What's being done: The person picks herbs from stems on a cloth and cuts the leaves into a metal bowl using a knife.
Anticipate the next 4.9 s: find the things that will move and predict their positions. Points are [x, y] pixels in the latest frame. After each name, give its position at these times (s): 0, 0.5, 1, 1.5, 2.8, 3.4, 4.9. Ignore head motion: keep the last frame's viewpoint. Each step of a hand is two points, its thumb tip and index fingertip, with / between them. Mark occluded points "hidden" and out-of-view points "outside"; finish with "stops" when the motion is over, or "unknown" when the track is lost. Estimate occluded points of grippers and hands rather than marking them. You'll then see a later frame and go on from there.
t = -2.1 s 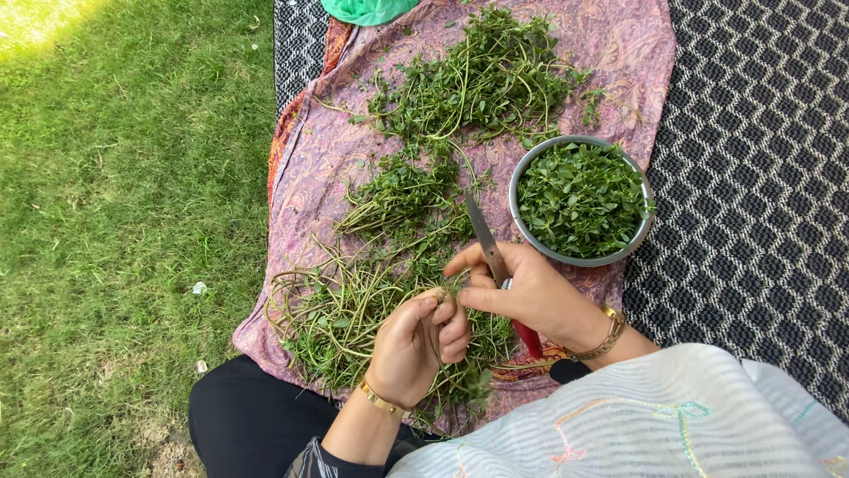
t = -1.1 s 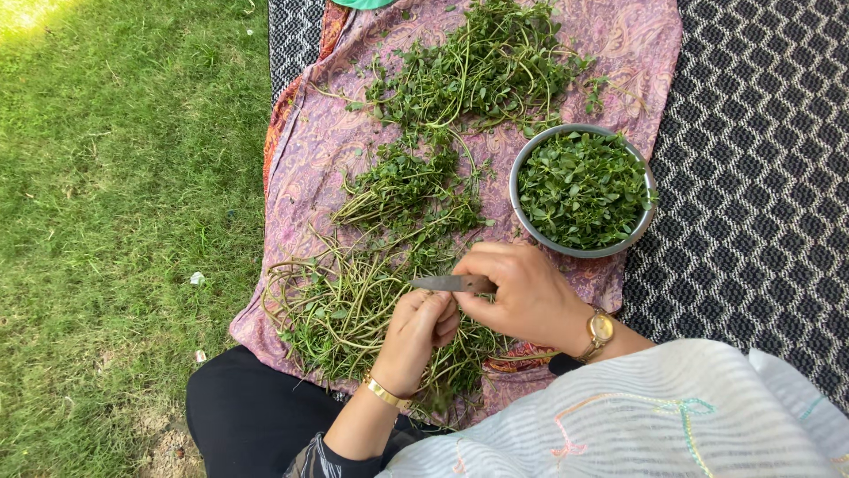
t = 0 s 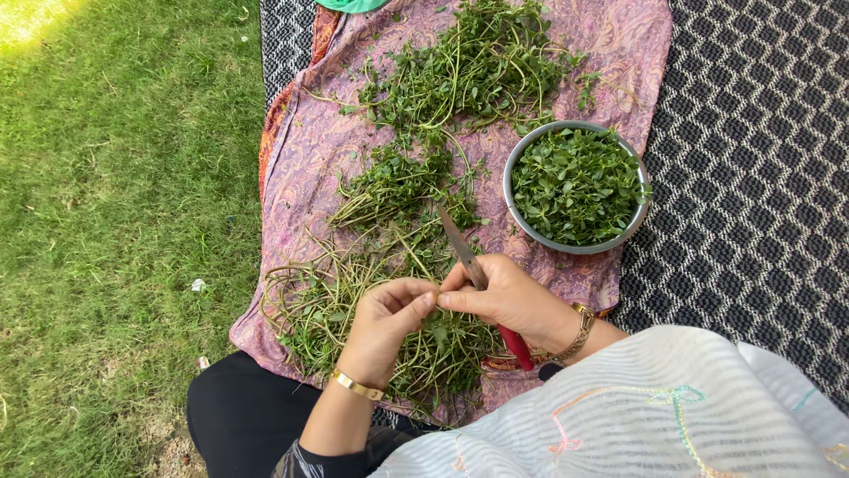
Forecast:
red-handled knife: [484, 288] [488, 289] [478, 301] [479, 302] [524, 235] [508, 262] [484, 281]
leafy herb sprig: hidden hidden hidden hidden hidden [370, 295] [426, 301]
left hand: [429, 296]/[436, 291] [435, 301]/[438, 301] [434, 300]/[440, 302] [446, 297]/[449, 293] [374, 286]/[367, 289] [383, 292]/[379, 289] [403, 314]/[399, 312]
right hand: [445, 299]/[446, 298] [445, 295]/[442, 292] [455, 305]/[455, 305] [453, 303]/[454, 299] [492, 237]/[492, 223] [466, 258]/[465, 249] [458, 289]/[459, 280]

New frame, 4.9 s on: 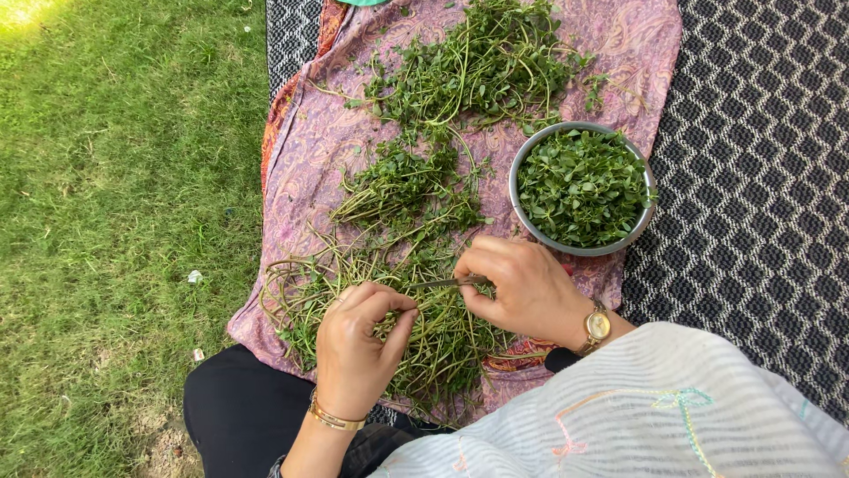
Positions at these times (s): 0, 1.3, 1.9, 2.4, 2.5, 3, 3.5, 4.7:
red-handled knife: [491, 280] [500, 277] [502, 279] [476, 296] [476, 296] [482, 285] [478, 286] [533, 227]
leafy herb sprig: [432, 299] [426, 301] [415, 311] [434, 308] [433, 307] [435, 307] [434, 296] hidden
left hand: [410, 311]/[406, 309] [407, 316]/[403, 315] [413, 312]/[406, 314] [429, 317]/[418, 318] [431, 314]/[421, 314] [427, 306]/[432, 314] [428, 299]/[433, 307] [396, 298]/[393, 290]
right hand: [465, 287]/[467, 278] [451, 292]/[448, 279] [487, 261]/[480, 258] [442, 309]/[442, 304] [440, 310]/[443, 307] [449, 293]/[446, 292] [443, 296]/[439, 293] [506, 232]/[512, 221]

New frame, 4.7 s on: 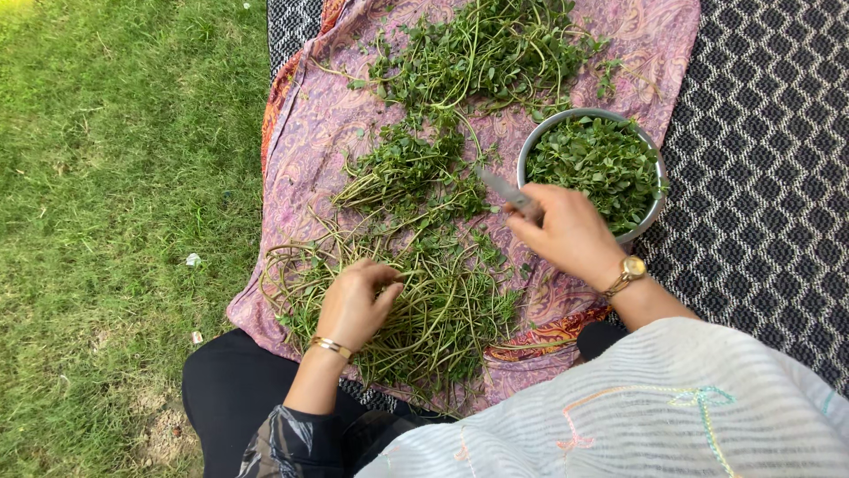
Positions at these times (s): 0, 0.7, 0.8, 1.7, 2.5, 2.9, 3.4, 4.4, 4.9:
red-handled knife: [539, 216] [529, 241] [527, 240] [491, 279] [554, 226] [522, 264] [628, 174] [518, 256] [525, 231]
small herb sprig: hidden hidden [420, 245] [447, 268] hidden hidden hidden hidden hidden
leafy herb sprig: hidden hidden hidden hidden hidden hidden hidden [450, 270] [420, 266]
left hand: [397, 285]/[394, 277] [415, 243]/[411, 245] [418, 247]/[417, 247] [436, 261]/[442, 257] [449, 283]/[435, 269] [477, 293]/[468, 297] [390, 242]/[381, 239] [439, 284]/[436, 275] [405, 269]/[402, 263]
right hand: [511, 221]/[517, 210] [496, 246]/[497, 234] [496, 243]/[496, 236] [460, 277]/[456, 282] [527, 231]/[528, 236] [496, 276]/[498, 279] [601, 175]/[611, 162] [463, 270]/[464, 263] [498, 223]/[494, 222]

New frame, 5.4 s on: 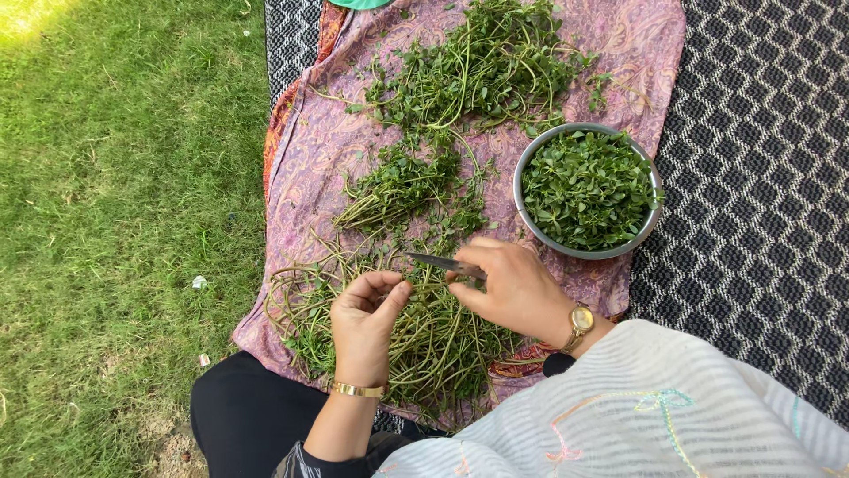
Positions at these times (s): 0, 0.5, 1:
red-handled knife: [483, 274] [518, 268] [520, 259]
leafy herb sprig: [421, 276] [444, 287] [399, 284]
left hand: [405, 287]/[400, 279] [422, 307]/[421, 297] [385, 290]/[388, 282]
right hand: [455, 288]/[457, 274] [465, 276]/[466, 271] [492, 242]/[484, 244]

